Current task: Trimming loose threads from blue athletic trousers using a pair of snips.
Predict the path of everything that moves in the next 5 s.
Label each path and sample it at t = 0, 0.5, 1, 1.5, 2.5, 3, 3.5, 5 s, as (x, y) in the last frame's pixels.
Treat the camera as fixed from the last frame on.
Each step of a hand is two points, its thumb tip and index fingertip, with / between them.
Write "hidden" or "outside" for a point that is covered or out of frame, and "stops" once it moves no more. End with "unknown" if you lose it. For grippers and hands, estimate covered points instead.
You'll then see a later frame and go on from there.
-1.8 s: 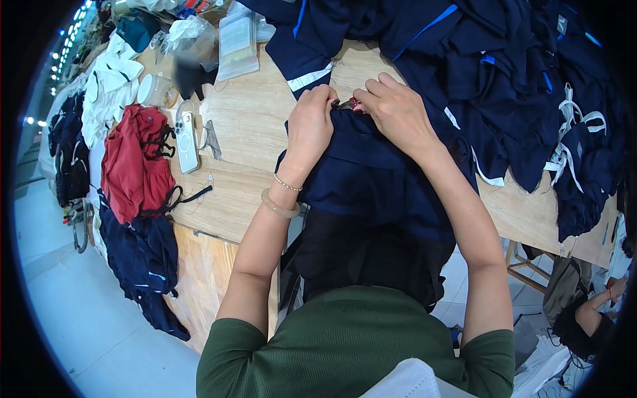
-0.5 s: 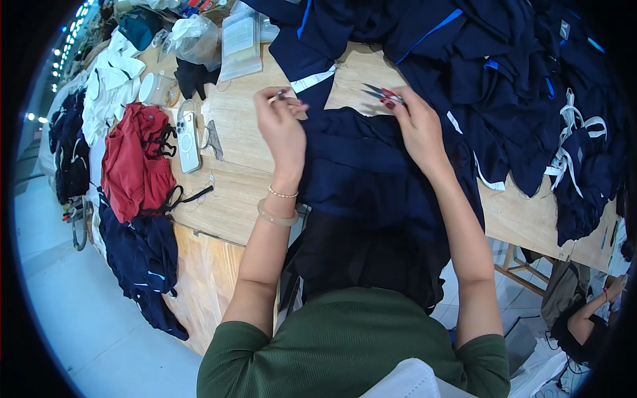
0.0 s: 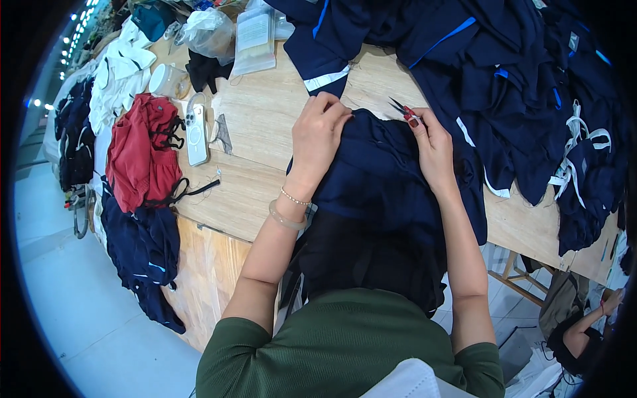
red-handled thread snips: (407, 113) (410, 111) (410, 111) (412, 111) (412, 111) (410, 108) (360, 105) (425, 87)
left hand: (349, 118)/(346, 106) (250, 94)/(251, 89) (338, 118)/(337, 110) (328, 120)/(327, 108) (336, 127)/(331, 112) (324, 110)/(329, 109) (325, 105)/(329, 104) (245, 95)/(228, 86)
right hand: (411, 118)/(411, 118) (414, 117)/(411, 114) (414, 117)/(411, 114) (415, 117)/(413, 115) (417, 116)/(414, 114) (412, 115)/(411, 108) (365, 113)/(367, 101) (430, 94)/(424, 82)

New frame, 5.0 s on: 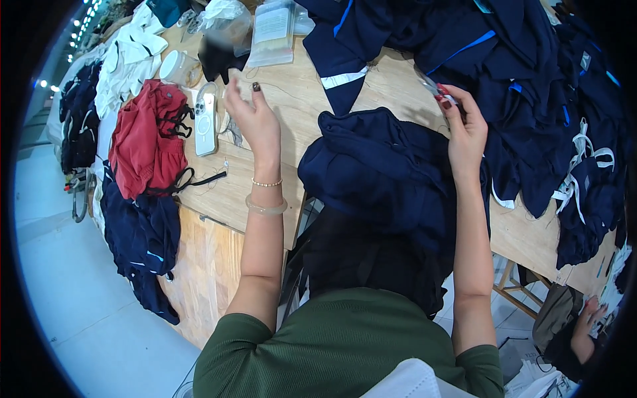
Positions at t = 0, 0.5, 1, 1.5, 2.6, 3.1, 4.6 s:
navy athletic trousers with light blue stripe: (380, 171) (381, 172) (377, 175) (377, 175) (407, 187) (410, 192) (405, 190)
red-handled thread snips: (440, 95) (408, 110) (366, 112) (363, 110) (481, 185) (497, 190) (490, 166)
left hand: (259, 88)/(242, 77) (339, 108)/(341, 103) (327, 100)/(334, 102) (320, 94)/(329, 96) (454, 163)/(461, 150) (455, 140)/(462, 131) (334, 129)/(335, 140)
right hand: (445, 101)/(440, 89) (413, 114)/(410, 104) (372, 118)/(375, 108) (369, 115)/(373, 107) (472, 178)/(478, 169) (479, 179)/(476, 176) (480, 164)/(475, 170)

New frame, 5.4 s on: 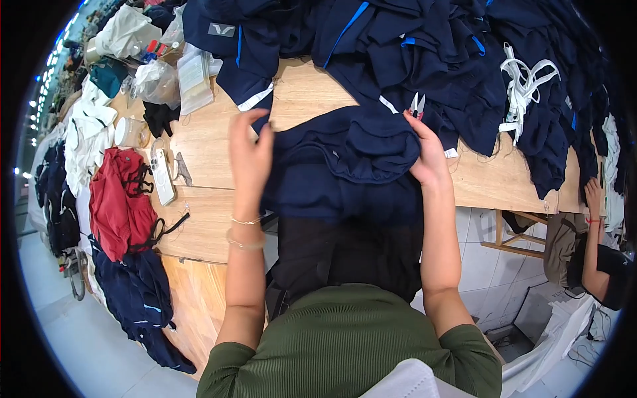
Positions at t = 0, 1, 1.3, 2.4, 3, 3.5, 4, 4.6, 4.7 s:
navy athletic trousers with light blue stripe: (343, 169) (341, 186) (342, 186) (342, 187) (341, 184) (340, 182) (340, 182) (340, 176) (327, 153)
red-handled thread snips: (416, 111) (385, 140) (412, 114) (392, 128) (419, 107) (482, 141) (420, 142) (420, 121) (447, 88)
left hand: (271, 132)/(266, 121) (373, 138)/(365, 135) (380, 136)/(373, 129) (374, 136)/(370, 132) (375, 129)/(371, 131) (186, 136)/(183, 124) (254, 148)/(269, 156) (243, 146)/(249, 142) (215, 126)/(222, 120)
right hand: (409, 114)/(398, 110) (383, 130)/(377, 119) (394, 108)/(397, 109) (389, 132)/(404, 127) (418, 107)/(419, 108) (464, 130)/(455, 137) (414, 126)/(409, 139) (419, 123)/(410, 121) (440, 99)/(435, 88)

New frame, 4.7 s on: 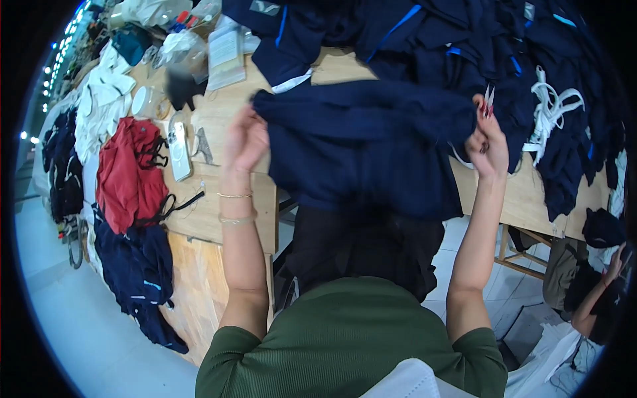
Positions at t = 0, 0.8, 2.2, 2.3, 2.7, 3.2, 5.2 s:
navy athletic trousers with light blue stripe: (363, 147) (379, 130) (375, 143) (377, 143) (383, 134) (385, 136) (379, 159)
red-handled thread snips: (488, 105) (519, 90) (493, 95) (493, 93) (497, 98) (495, 100) (436, 165)
left hand: (252, 103)/(261, 98) (245, 56)/(254, 51) (429, 99)/(419, 84) (424, 91)/(421, 83) (422, 168)/(420, 170) (417, 197)/(415, 201) (361, 120)/(366, 112)
right hand: (480, 115)/(477, 103) (508, 71)/(511, 74) (485, 86)/(474, 76) (486, 86)/(475, 75) (492, 88)/(480, 79) (492, 90)/(479, 82) (415, 172)/(425, 163)

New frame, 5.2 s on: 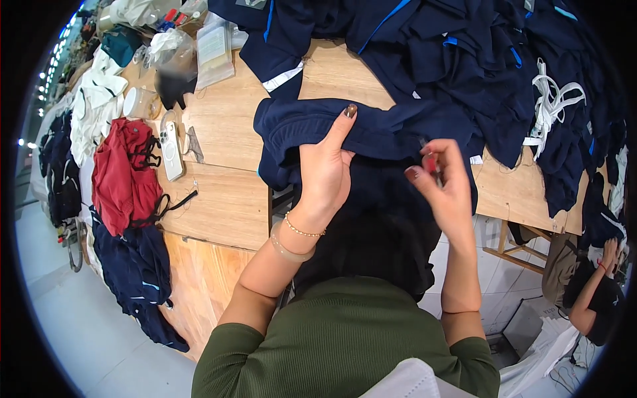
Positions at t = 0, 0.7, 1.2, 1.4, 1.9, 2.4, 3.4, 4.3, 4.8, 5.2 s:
navy athletic trousers with light blue stripe: (370, 154) (364, 165) (364, 165) (364, 164) (365, 160) (367, 152) (454, 104) (496, 110) (466, 82) (353, 118)
red-handled thread snips: (430, 160) (411, 140) (406, 139) (411, 138) (412, 159) (468, 126) (595, 71) hidden hidden (499, 130)
left hand: (348, 114)/(353, 106) (356, 121)/(362, 123) (360, 122)/(366, 121) (356, 125)/(363, 122) (358, 124)/(366, 118) (271, 114)/(296, 99) (301, 123)/(293, 112) (387, 84)/(387, 97) (219, 28)/(223, 14) (210, 120)/(212, 104)
right hand: (408, 167)/(418, 157) (409, 150)/(420, 127) (408, 149)/(414, 126) (411, 149)/(419, 125) (394, 170)/(408, 137) (462, 120)/(468, 111) (584, 52)/(554, 9) unknown

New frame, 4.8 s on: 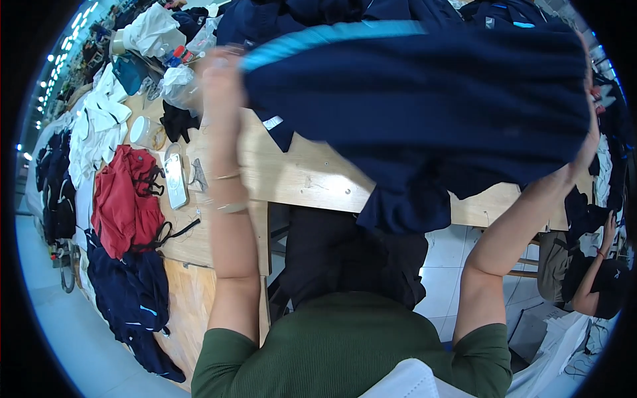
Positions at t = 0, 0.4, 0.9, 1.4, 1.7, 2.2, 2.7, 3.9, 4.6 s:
navy athletic trousers with light blue stripe: (423, 109) (339, 151) (342, 156) (345, 158) (346, 165) (346, 161) (345, 162) (343, 158) (339, 165)
red-handled thread snips: (599, 99) (464, 146) (461, 156) (479, 164) (459, 162) (452, 168) (406, 170) (378, 170) hidden
left hand: (228, 73)/(232, 60) (215, 154)/(217, 140) (216, 155)/(218, 143) (229, 155)/(225, 138) (304, 166)/(307, 162) (361, 188)/(363, 179) (351, 174)/(350, 174) (339, 162)/(341, 162) (229, 167)/(231, 164)
right hand: (575, 97)/(570, 75) (437, 144)/(436, 128) (434, 156)/(436, 136) (454, 159)/(459, 142) (439, 162)/(439, 145) (449, 163)/(446, 144) (396, 174)/(401, 170) (378, 172)/(386, 165) (571, 232)/(567, 250)

